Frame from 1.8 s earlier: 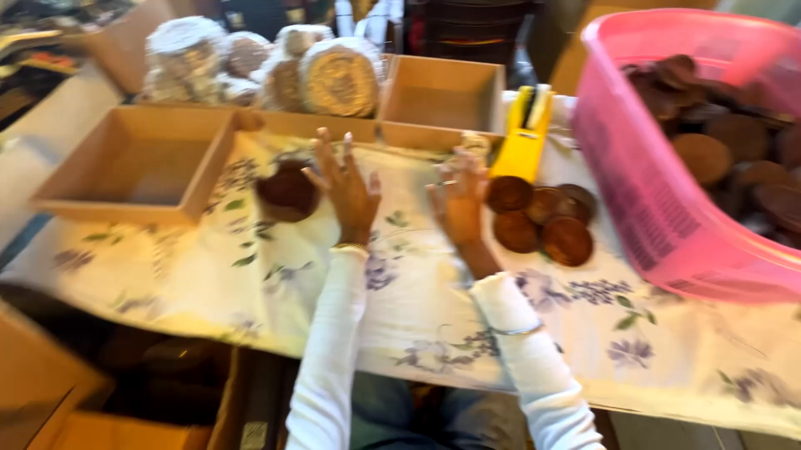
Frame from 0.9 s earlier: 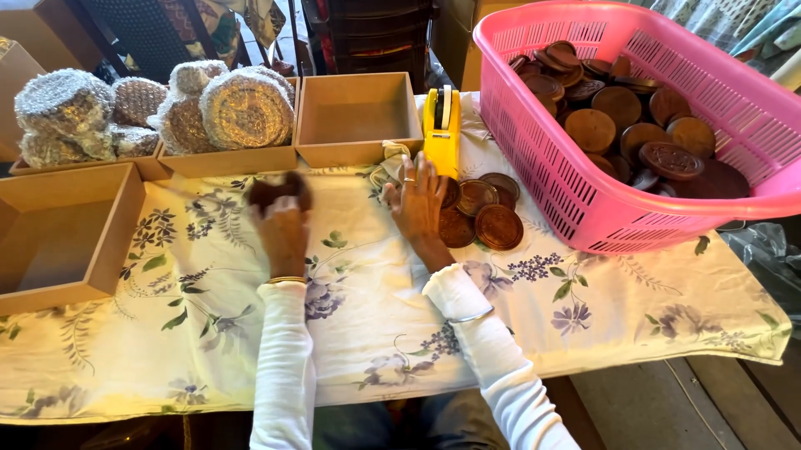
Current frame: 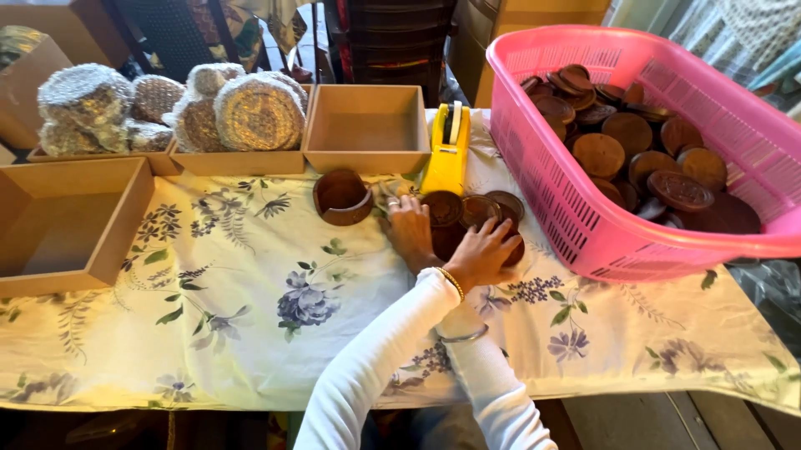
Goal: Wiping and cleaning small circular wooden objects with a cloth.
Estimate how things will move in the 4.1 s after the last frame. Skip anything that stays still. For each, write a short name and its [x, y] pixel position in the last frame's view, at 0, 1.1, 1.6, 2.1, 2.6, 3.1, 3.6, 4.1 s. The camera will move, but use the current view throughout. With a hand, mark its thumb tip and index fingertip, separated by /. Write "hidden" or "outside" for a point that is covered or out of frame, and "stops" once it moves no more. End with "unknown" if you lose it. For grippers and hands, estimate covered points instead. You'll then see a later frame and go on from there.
round wooden coaster: [506, 246] [323, 205] [331, 204] [339, 203] [346, 203] [335, 200] [304, 187] [313, 189]
small white cloth: [396, 196] [414, 205] [338, 214] [353, 208] [373, 194] [366, 209] [345, 204] [347, 224]
left hand: [514, 279]/[521, 233] [309, 201]/[303, 192] [325, 205]/[349, 197] [329, 202]/[356, 194] [338, 201]/[343, 194] [341, 205]/[332, 192] [315, 197]/[300, 184] [323, 201]/[309, 187]
right hand: [378, 219]/[389, 193] [402, 216]/[401, 203] [340, 239]/[331, 209] [345, 238]/[335, 206] [375, 207]/[407, 166] [388, 195]/[388, 188] [371, 212]/[381, 211] [360, 227]/[371, 206]

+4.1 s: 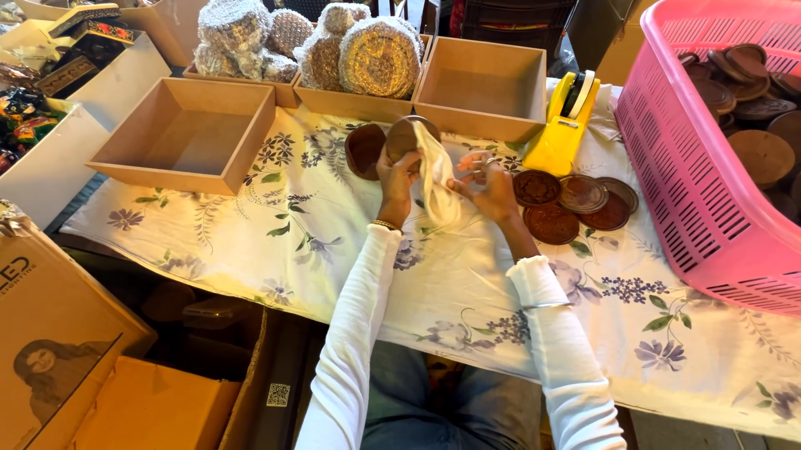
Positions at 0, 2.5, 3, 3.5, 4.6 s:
round wooden coaster: [408, 139] [459, 180] [462, 177] [464, 182] [464, 145]
small white cloth: [437, 177] [448, 217] [448, 217] [448, 217] [464, 167]
left hand: [418, 150]/[406, 135] [446, 188]/[453, 171] [450, 185]/[457, 167] [453, 189]/[460, 170] [456, 167]/[463, 167]

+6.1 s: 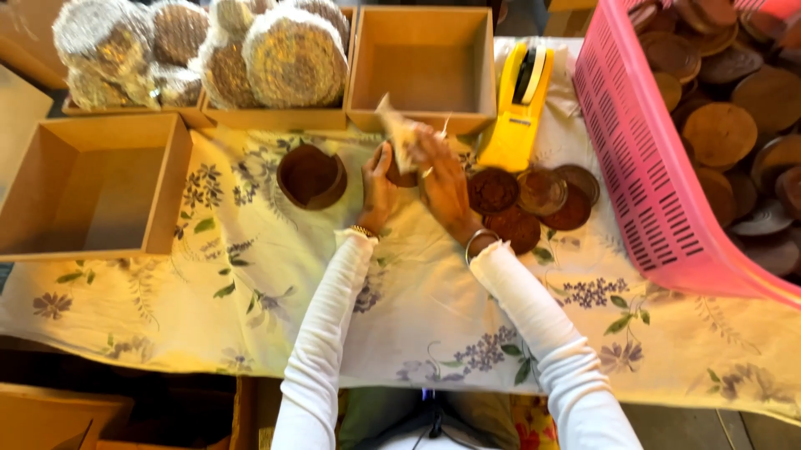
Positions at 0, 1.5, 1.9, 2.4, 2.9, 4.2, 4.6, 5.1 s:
round wooden coaster: [402, 165] hidden hidden [405, 195] hidden hidden hidden hidden
small white cloth: [402, 135] [401, 166] [394, 165] [402, 175] [399, 178] [398, 181] [391, 185] [398, 187]
left hand: [386, 142]/[402, 138] [397, 164]/[414, 162] [404, 173]/[406, 155] [392, 158]/[406, 158] [395, 163]/[403, 157] [398, 163]/[411, 157] [390, 161]/[408, 156] [382, 165]/[414, 155]
right hand: [426, 165]/[418, 137] [405, 189]/[405, 168] [407, 192]/[404, 167] [398, 203]/[402, 168] [404, 192]/[409, 175] [408, 195]/[401, 172] [403, 200]/[393, 174] [400, 201]/[402, 161]

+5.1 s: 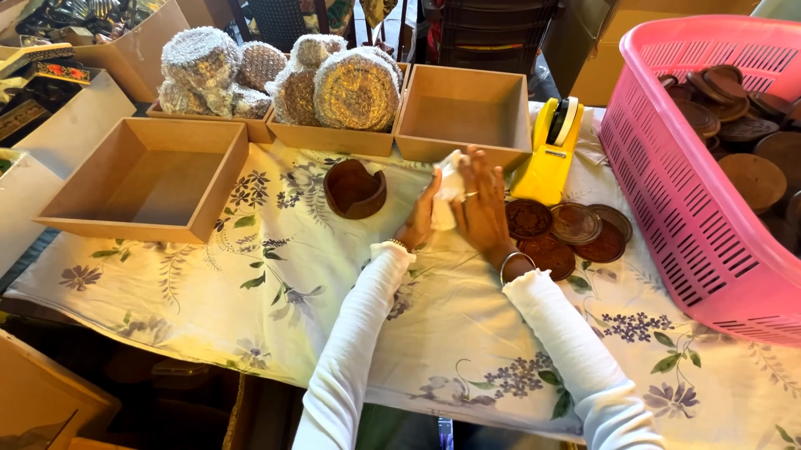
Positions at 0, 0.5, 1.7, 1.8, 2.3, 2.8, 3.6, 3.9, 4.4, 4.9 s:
round wooden coaster: hidden hidden hidden [456, 212] [452, 195] [459, 189] [465, 191] [469, 186] [474, 179] [460, 189]
small white cloth: [448, 188] [449, 190] [450, 202] [457, 195] [462, 183] [481, 179] [483, 185] [455, 195] [450, 185] [474, 183]
left hand: [433, 171]/[461, 170] [439, 172]/[463, 174] [447, 180]/[463, 200] [444, 176]/[465, 195] [465, 206]/[464, 181] [467, 204]/[466, 176] [470, 207]/[467, 187] [464, 212]/[461, 203] [457, 212]/[449, 199] [473, 208]/[466, 187]
right hand: [448, 203]/[455, 163] [447, 205]/[445, 171] [444, 209]/[449, 184] [457, 193]/[462, 181] [468, 199]/[464, 165] [477, 180]/[479, 159] [486, 183]/[486, 168] [458, 205]/[446, 175] [459, 203]/[446, 175] [479, 190]/[482, 162]

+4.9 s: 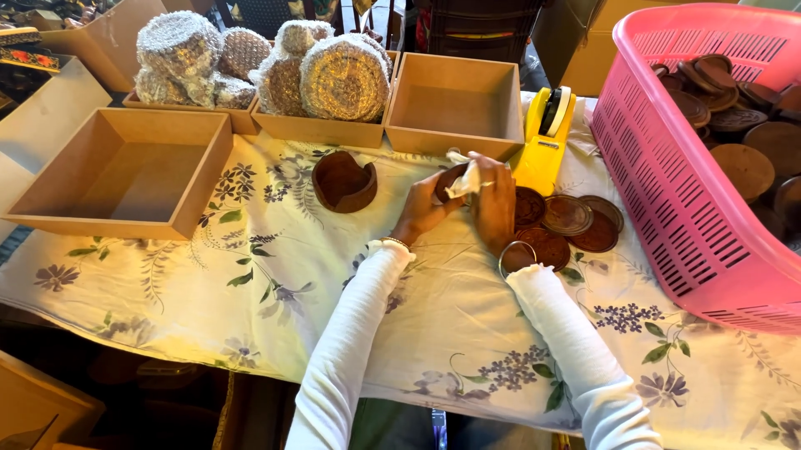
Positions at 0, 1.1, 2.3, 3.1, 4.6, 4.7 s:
round wooden coaster: [452, 183] [443, 194] [472, 181] [437, 180] [456, 179] [456, 183]
small white cloth: [466, 176] [453, 186] [443, 183] [447, 180] [428, 180] [429, 189]
left hand: [465, 202]/[458, 180] [460, 205]/[457, 182] [426, 164]/[454, 160] [411, 163]/[449, 158] [410, 163]/[447, 161] [420, 165]/[451, 167]
right hand: [471, 184]/[474, 155] [456, 192]/[456, 161] [435, 216]/[437, 171] [448, 190]/[454, 152] [432, 212]/[428, 170] [432, 218]/[425, 180]

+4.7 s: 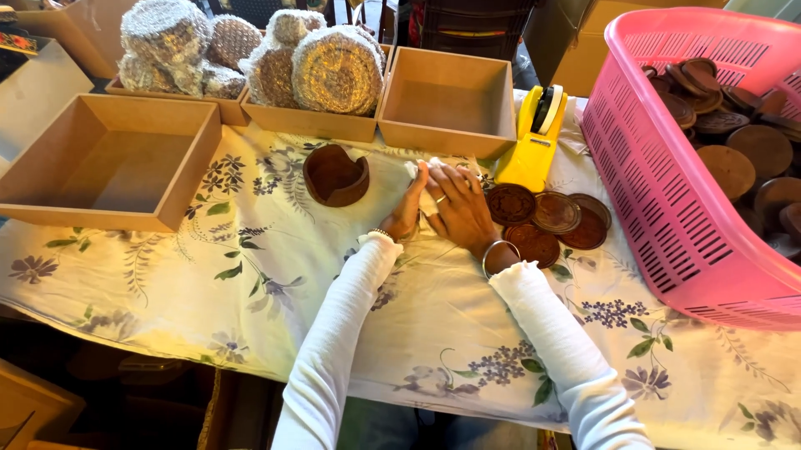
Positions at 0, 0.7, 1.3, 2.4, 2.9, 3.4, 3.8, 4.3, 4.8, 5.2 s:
round wooden coaster: [452, 180] [448, 195] [435, 198] hidden hidden hidden [442, 202] [426, 205] [422, 182] hidden
small white cloth: [425, 185] [468, 166] [431, 171] [433, 182] [412, 183] [416, 174] [455, 175] [426, 177] [404, 170] [407, 181]
left hand: [416, 161]/[447, 164] [427, 161]/[439, 189] [407, 160]/[442, 165] [420, 168]/[432, 170] [379, 175]/[430, 168] [384, 180]/[427, 170] [402, 185]/[446, 178] [391, 182]/[432, 178] [384, 176]/[425, 171] [378, 176]/[424, 171]
right hand: [427, 214]/[422, 175] [475, 174]/[472, 146] [432, 193]/[430, 157] [447, 180]/[448, 167] [419, 222]/[423, 186] [436, 218]/[424, 183] [460, 196]/[449, 169] [439, 207]/[427, 182] [413, 226]/[408, 186] [409, 222]/[417, 179]

